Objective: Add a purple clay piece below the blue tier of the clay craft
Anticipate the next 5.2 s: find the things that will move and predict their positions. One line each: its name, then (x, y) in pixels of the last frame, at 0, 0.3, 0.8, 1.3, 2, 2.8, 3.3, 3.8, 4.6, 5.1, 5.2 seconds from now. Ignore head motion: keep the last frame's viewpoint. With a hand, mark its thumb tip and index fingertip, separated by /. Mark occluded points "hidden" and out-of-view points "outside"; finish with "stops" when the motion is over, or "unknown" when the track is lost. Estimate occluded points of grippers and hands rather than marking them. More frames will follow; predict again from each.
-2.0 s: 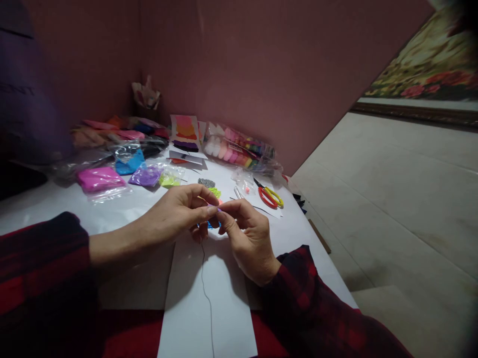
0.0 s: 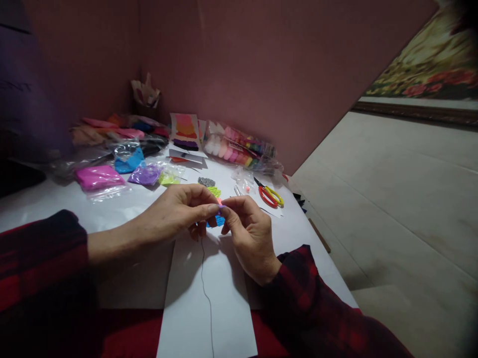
small purple clay piece: (220, 208) (220, 208) (219, 210) (215, 212) (210, 216) (210, 216) (210, 216) stops
left hand: (225, 208)/(221, 211) (225, 209)/(220, 211) (223, 212)/(219, 212) (223, 214)/(215, 214) (217, 219)/(211, 221) (218, 219)/(212, 221) (219, 219)/(211, 221) (219, 222)/(210, 223) stops
right hand: (222, 208)/(221, 208) (222, 208)/(220, 209) (220, 210)/(215, 211) (218, 213)/(213, 215) (215, 217)/(211, 221) (216, 217)/(211, 220) (215, 217)/(211, 221) (214, 219)/(212, 223) stops

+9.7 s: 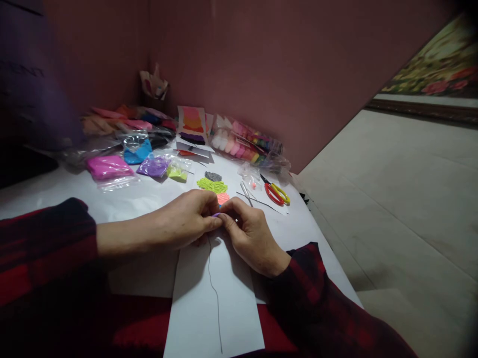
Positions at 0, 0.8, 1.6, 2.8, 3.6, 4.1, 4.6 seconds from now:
small purple clay piece: (217, 215) (217, 215) (223, 205) (226, 203) (228, 207) (232, 206) (228, 200)
left hand: (225, 219)/(217, 220) (224, 220)/(217, 220) (229, 211)/(226, 210) (232, 209)/(224, 203) (235, 197)/(226, 208) (236, 205)/(232, 203) (233, 202)/(229, 205)
right hand: (222, 216)/(220, 220) (222, 215)/(221, 219) (225, 207)/(222, 208) (230, 202)/(224, 203) (227, 207)/(225, 202) (231, 197)/(229, 202) (230, 199)/(229, 200)

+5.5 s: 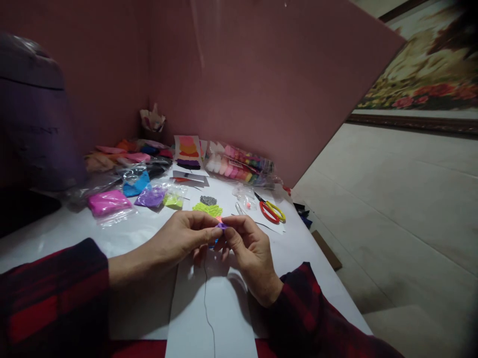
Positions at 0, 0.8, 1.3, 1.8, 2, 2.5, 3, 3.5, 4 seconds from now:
small purple clay piece: (221, 227) (220, 225) (220, 229) (219, 230) (220, 237) (221, 229) (224, 229) (219, 228) (214, 233)
right hand: (224, 226)/(223, 224) (220, 229)/(222, 221) (223, 229)/(221, 224) (218, 238)/(218, 227) (221, 236)/(220, 224) (220, 231)/(222, 229) (224, 226)/(224, 226) (226, 230)/(219, 223) (220, 232)/(218, 233)

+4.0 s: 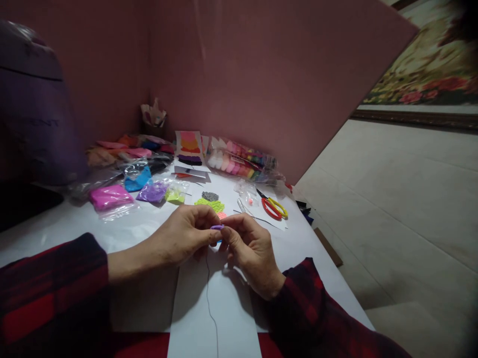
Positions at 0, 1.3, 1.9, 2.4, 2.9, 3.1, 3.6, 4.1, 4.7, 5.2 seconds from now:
small purple clay piece: (217, 228) (223, 223) (221, 223) (223, 220) (223, 224) stops
left hand: (228, 233)/(219, 232) (230, 226)/(228, 223) (228, 228)/(225, 228) (223, 218)/(219, 222) (229, 229)/(227, 227) (229, 229)/(224, 228) (229, 218)/(220, 228) (223, 228)/(220, 228) (228, 222)/(227, 223) (228, 225)/(222, 222)
right hand: (222, 228)/(220, 228) (229, 219)/(226, 224) (223, 226)/(223, 225) (230, 220)/(233, 223) (220, 228)/(223, 223) (220, 228)/(221, 223) (222, 228)/(223, 222) (222, 229)/(222, 229) (226, 222)/(227, 223) (223, 227)/(223, 226)

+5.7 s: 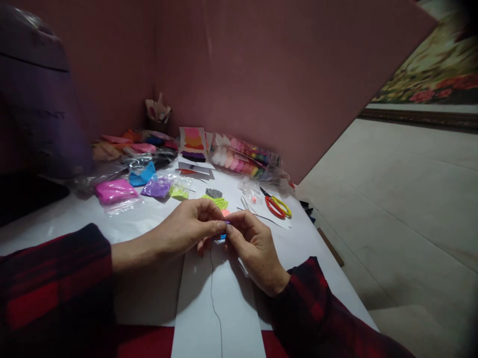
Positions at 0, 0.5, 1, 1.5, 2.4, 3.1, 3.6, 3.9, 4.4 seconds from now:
left hand: (230, 223)/(224, 220) (229, 225)/(223, 225) (230, 226)/(223, 226) (228, 229)/(220, 229) stops

